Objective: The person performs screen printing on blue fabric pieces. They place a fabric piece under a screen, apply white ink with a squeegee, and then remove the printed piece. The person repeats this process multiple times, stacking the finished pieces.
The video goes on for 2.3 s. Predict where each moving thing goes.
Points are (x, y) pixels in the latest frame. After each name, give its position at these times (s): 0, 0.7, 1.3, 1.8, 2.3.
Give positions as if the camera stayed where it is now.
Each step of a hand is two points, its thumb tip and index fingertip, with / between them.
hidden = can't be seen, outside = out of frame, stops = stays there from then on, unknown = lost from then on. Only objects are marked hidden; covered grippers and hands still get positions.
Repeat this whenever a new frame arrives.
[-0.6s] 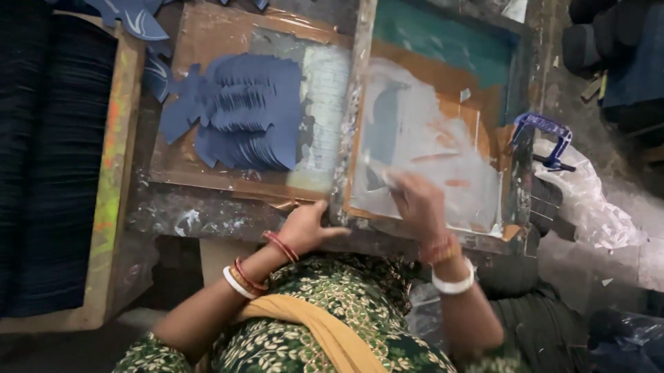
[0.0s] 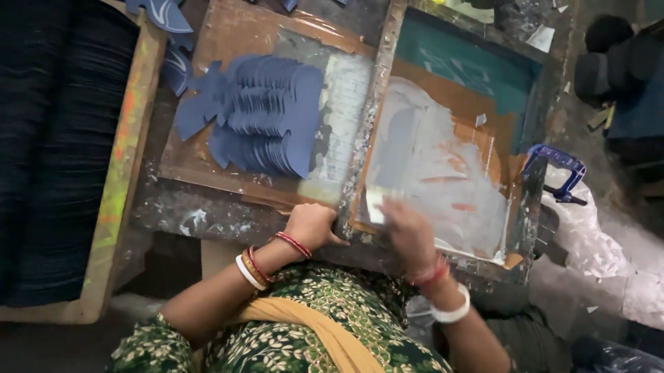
wooden screen printing frame: (454, 143) (568, 171) (597, 186) (593, 189) (582, 184)
flat squeegee: (382, 205) (590, 281) (629, 299) (626, 292) (615, 282)
plain blue fabric piece: hidden hidden (333, 112) (421, 107) (413, 143)
left hand: (346, 247)/(323, 228) (393, 157)/(385, 148) (324, 128)/(324, 113) (420, 160)/(424, 148) (397, 211)/(409, 198)
right hand: (391, 217)/(379, 205) (582, 298)/(578, 292) (615, 312)/(626, 307) (615, 313)/(625, 310) (606, 296)/(606, 299)

